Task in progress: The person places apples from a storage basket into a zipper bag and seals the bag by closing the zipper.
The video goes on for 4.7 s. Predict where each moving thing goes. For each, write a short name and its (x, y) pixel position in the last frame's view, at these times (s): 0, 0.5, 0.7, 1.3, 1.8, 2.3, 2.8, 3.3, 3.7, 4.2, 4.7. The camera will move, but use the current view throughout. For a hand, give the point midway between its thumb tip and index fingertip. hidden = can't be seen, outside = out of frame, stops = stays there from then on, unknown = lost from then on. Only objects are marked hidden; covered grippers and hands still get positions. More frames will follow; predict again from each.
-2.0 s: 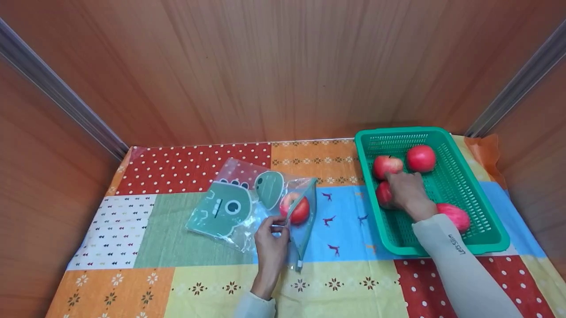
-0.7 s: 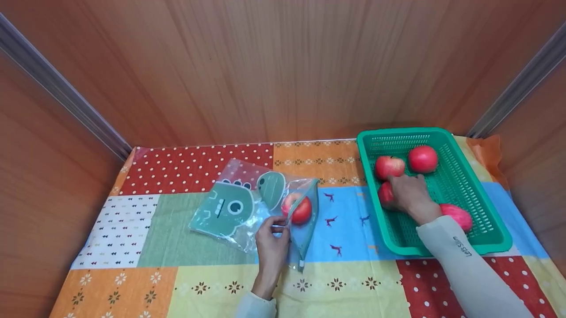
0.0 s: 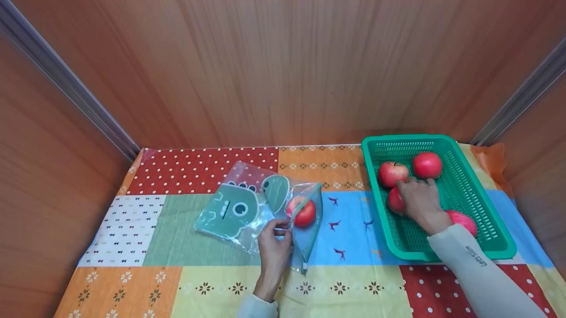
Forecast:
red apple: (401, 200) (405, 195) (404, 195) (402, 197) (388, 197) (361, 208) (336, 223) (328, 228) (324, 227) (322, 227) (316, 224)
right hand: (398, 198) (402, 195) (402, 196) (399, 199) (385, 200) (358, 213) (333, 226) (323, 232) (319, 231) (317, 230) (312, 226)

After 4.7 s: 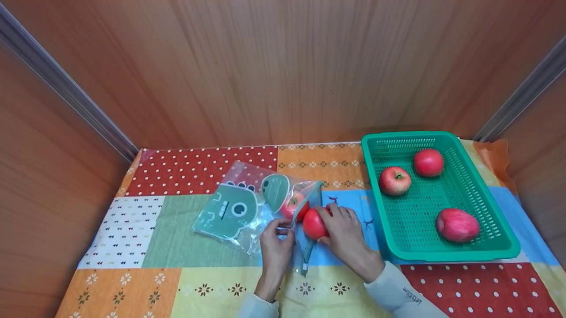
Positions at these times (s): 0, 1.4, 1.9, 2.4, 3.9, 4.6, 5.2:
red-yellow apple: (294, 207) (287, 198) (285, 196) (278, 193) stops
red apple: (317, 223) (308, 217) (306, 214) (302, 210) stops
right hand: (313, 225) (301, 215) (301, 214) (298, 211) (335, 210) (370, 197) (394, 182)

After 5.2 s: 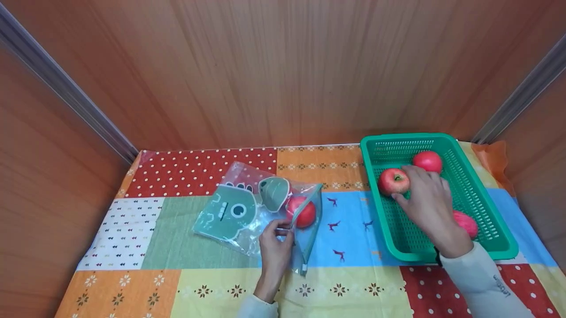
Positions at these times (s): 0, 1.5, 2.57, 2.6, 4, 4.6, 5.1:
red-yellow apple with stem: (394, 183) (393, 183) (391, 183) (391, 183) (392, 187) (392, 192) (392, 194)
right hand: (393, 183) (391, 184) (387, 183) (387, 183) (388, 190) (388, 194) (388, 197)

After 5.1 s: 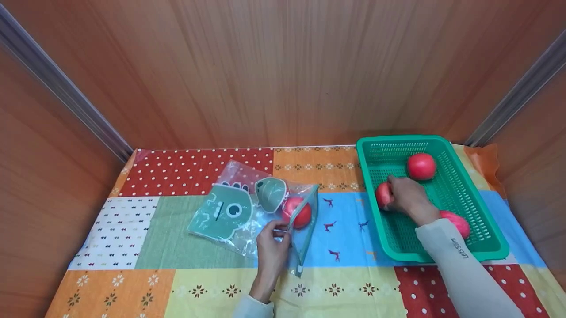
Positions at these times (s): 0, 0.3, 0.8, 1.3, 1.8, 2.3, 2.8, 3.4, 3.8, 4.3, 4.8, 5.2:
red-yellow apple with stem: (387, 195) (387, 196) (387, 199) (388, 201) (388, 204) (388, 205) (389, 209) (394, 214) (397, 204) (392, 195) (367, 204) (350, 217)
right hand: (383, 198) (383, 198) (383, 202) (383, 204) (382, 207) (384, 211) (385, 212) (391, 217) (395, 208) (390, 201) (365, 208) (347, 221)

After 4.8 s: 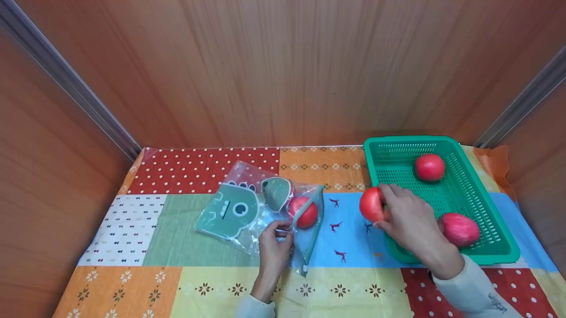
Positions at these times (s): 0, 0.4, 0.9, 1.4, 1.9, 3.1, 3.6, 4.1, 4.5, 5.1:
red-yellow apple: (279, 193) (279, 193) (279, 193) (279, 193) (279, 193) (276, 192) (272, 190) (265, 186) stops
red apple: (302, 212) (302, 212) (302, 212) (302, 212) (302, 212) (298, 210) (291, 208) (286, 208) stops
red-yellow apple with stem: (374, 205) (357, 217) (342, 227) (334, 229) (328, 228) (319, 226) (312, 224) (309, 224) stops
right hand: (372, 209) (354, 221) (338, 231) (329, 231) (324, 230) (314, 227) (308, 224) (302, 223) stops

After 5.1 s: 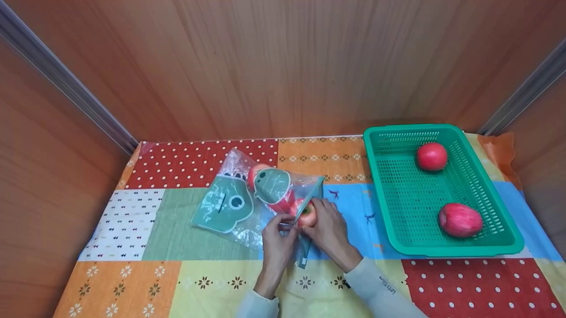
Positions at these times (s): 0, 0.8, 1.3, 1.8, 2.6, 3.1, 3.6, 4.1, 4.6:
right hand: (301, 213) (300, 210) (298, 209) (305, 214) (337, 214) (372, 205) (402, 202) (423, 206) (445, 213)

